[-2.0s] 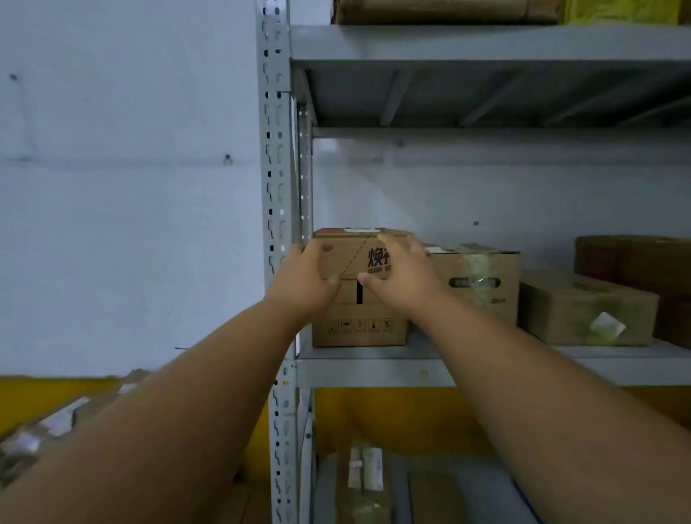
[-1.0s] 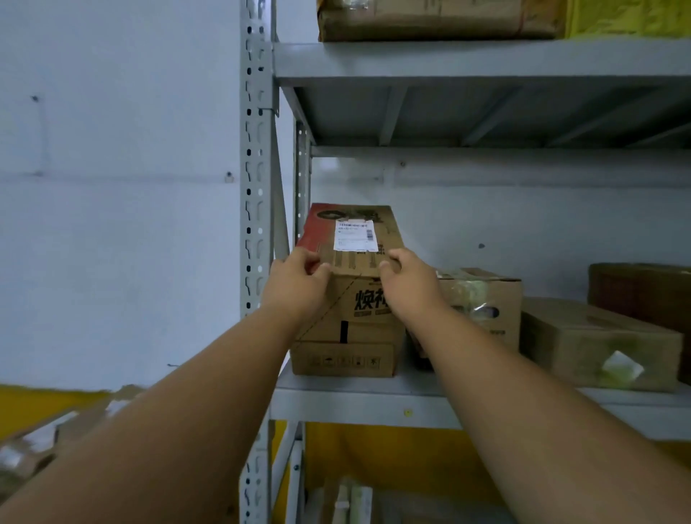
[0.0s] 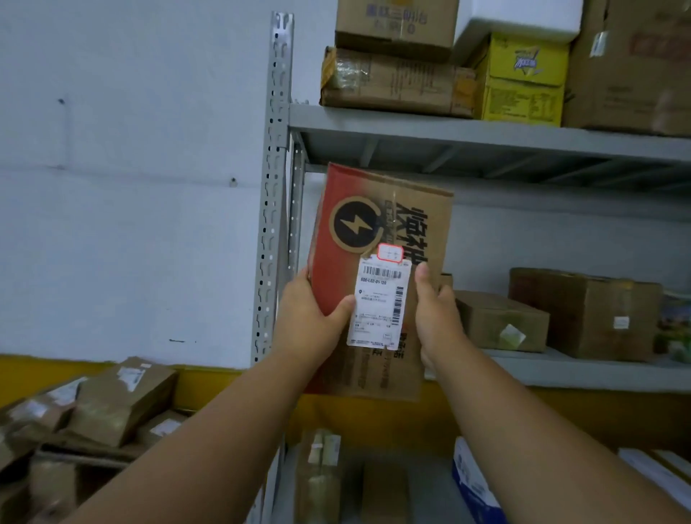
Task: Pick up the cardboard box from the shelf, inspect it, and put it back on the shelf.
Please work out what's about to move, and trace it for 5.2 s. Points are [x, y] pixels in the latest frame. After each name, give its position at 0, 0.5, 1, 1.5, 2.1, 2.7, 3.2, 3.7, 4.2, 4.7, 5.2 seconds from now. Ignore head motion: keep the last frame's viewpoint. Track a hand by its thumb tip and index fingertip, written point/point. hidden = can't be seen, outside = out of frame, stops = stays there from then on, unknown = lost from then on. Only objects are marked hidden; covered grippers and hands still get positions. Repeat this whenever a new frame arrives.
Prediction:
brown and red carton with lightning logo: [376, 281] [356, 305] [339, 255] [313, 247] [312, 262] [329, 306] [344, 284] [329, 369] [358, 234] [341, 281] [331, 292]
left hand: [357, 292]/[319, 267] [380, 326]/[329, 269] [321, 329]/[292, 292] [306, 322]/[290, 295] [294, 310]/[290, 297] [262, 235]/[272, 249] [268, 233]/[266, 251] [288, 238]/[275, 257] [298, 232]/[309, 219] [302, 272]/[302, 244] [306, 277]/[297, 278]
right hand: [419, 263]/[421, 281] [444, 306]/[397, 316] [380, 295]/[387, 290] [319, 289]/[371, 236] [304, 256]/[341, 207] [403, 225]/[385, 243] [409, 233]/[405, 246] [388, 250]/[393, 275] [398, 207]/[399, 185] [368, 269]/[376, 255] [341, 283]/[351, 276]

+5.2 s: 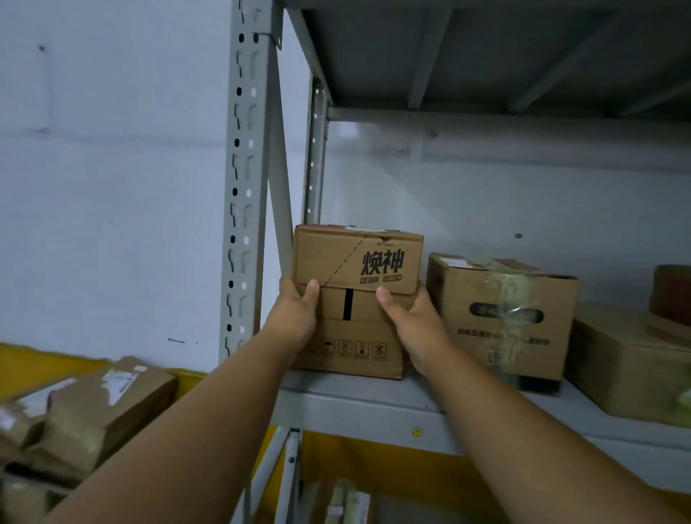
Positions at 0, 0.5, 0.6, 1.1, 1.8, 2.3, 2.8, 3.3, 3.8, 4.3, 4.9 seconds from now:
small taped carton with black base stripe: [502, 322] [502, 322] [502, 322] [502, 322] [512, 322] [547, 317] [668, 360] outside outside [556, 417] outside
left hand: [311, 275]/[302, 274] [311, 277]/[299, 279] [314, 280]/[295, 278] [374, 337]/[347, 298] [473, 277]/[431, 268] [480, 282]/[474, 292] [545, 404]/[543, 341] outside outside/[654, 367] [393, 390]/[400, 369] [300, 404]/[377, 438]
right hand: [371, 287]/[389, 274] [369, 280]/[389, 273] [371, 281]/[390, 277] [393, 318]/[437, 299] [555, 276]/[600, 278] [622, 292]/[610, 312] outside outside outside unknown

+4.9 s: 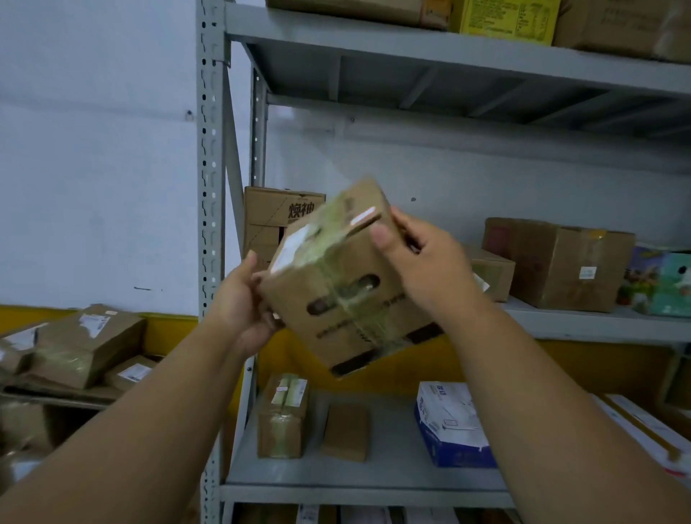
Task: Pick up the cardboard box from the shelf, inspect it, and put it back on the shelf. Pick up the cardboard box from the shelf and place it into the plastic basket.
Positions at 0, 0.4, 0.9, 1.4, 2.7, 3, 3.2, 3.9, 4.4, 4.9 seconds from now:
small taped carton with black base stripe: [351, 279] [375, 263] [390, 230] [384, 248] [370, 246] stops
flat carton with green print and yellowish tape: [491, 272] [491, 272] [491, 272] [491, 272] [491, 272] [491, 272] [491, 272] [477, 249] [501, 274] [529, 302]
left hand: [254, 252]/[287, 272] [301, 231]/[320, 228] [339, 207]/[332, 198] [360, 239]/[345, 215] [363, 259]/[354, 240] [408, 262]/[397, 245] [433, 249]/[425, 245] [448, 264]/[440, 251] [494, 299]/[443, 274] [533, 349]/[476, 290]
right hand: [371, 226]/[387, 202] [452, 202]/[431, 234] [425, 228]/[432, 223] [396, 242]/[415, 229] [396, 264]/[413, 252] [424, 259]/[431, 252] [468, 249]/[473, 244] [503, 264]/[510, 255] [541, 301]/[537, 300] [584, 298]/[542, 309]

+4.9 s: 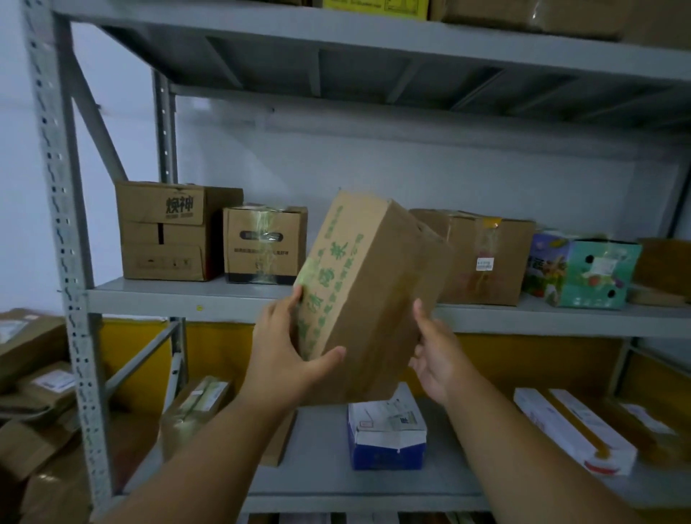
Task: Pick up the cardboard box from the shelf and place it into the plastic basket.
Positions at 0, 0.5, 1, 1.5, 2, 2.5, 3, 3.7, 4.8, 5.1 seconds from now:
flat carton with green print and yellowish tape: [369, 297] [332, 319] [294, 328] [321, 323] [310, 310] [325, 334] [288, 288] [317, 309] outside outside
left hand: [346, 350]/[298, 286] [301, 390]/[301, 351] [269, 397]/[270, 377] [245, 320]/[265, 318] [236, 291]/[256, 294] [244, 279]/[278, 302] [236, 293]/[231, 314] [240, 322]/[266, 324] outside outside
right hand: [413, 292]/[403, 304] [357, 357]/[397, 321] [320, 349]/[333, 287] [384, 266]/[363, 292] [394, 299]/[369, 301] [384, 292]/[378, 294] [354, 331]/[393, 327] [409, 296]/[419, 280] outside outside

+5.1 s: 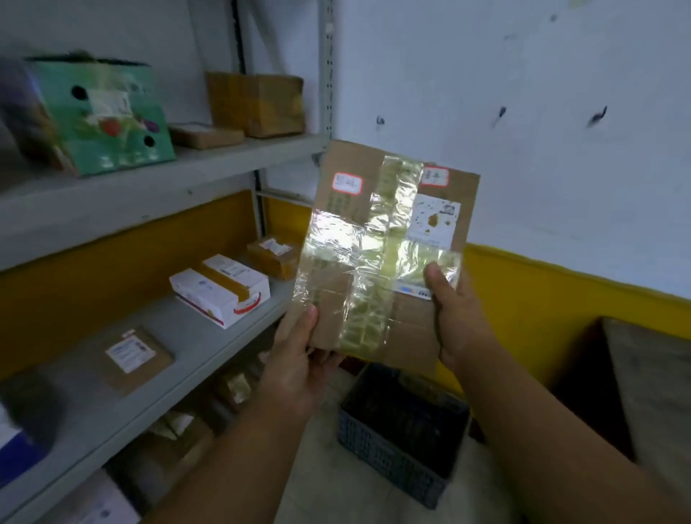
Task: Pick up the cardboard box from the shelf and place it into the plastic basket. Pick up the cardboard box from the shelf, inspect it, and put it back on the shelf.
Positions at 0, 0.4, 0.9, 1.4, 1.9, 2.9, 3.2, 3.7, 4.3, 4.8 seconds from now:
flat carton with green print and yellowish tape: [383, 257] [383, 269] [393, 347] [396, 387] [383, 401] [377, 344] [377, 344] hidden hidden hidden
left hand: [318, 312]/[320, 304] [342, 293]/[343, 299] [366, 345]/[359, 358] [379, 386]/[370, 392] [367, 413]/[375, 409] [365, 338]/[368, 335] [333, 280]/[334, 275] [87, 221]/[92, 208] outside outside
right hand: [426, 263]/[429, 254] [403, 294]/[407, 296] [399, 370]/[403, 380] [405, 394]/[409, 406] [392, 414]/[394, 423] [381, 340]/[386, 337] [345, 280]/[344, 278] [129, 200]/[127, 192] outside outside

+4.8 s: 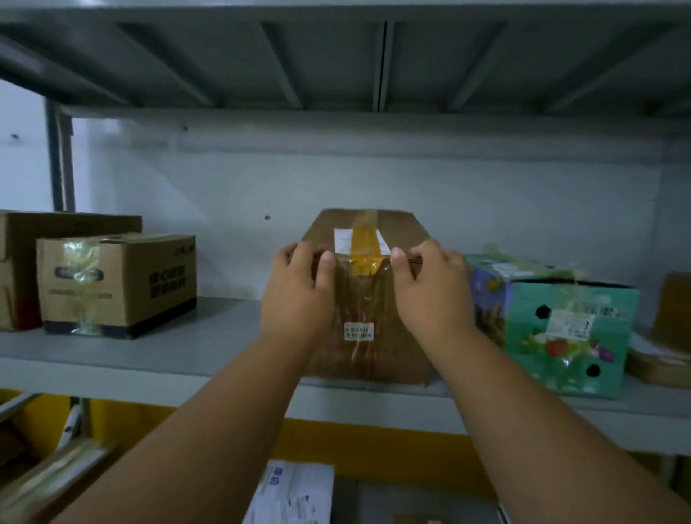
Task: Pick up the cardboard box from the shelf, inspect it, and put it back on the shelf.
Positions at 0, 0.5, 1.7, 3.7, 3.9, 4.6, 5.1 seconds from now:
large brown carton with orange tape: [365, 297] [373, 289] [456, 287] outside outside [358, 262] [351, 307]
left hand: [324, 253]/[325, 252] [296, 329]/[281, 311] outside unknown
right hand: [398, 251]/[410, 259] [422, 342]/[463, 337] unknown

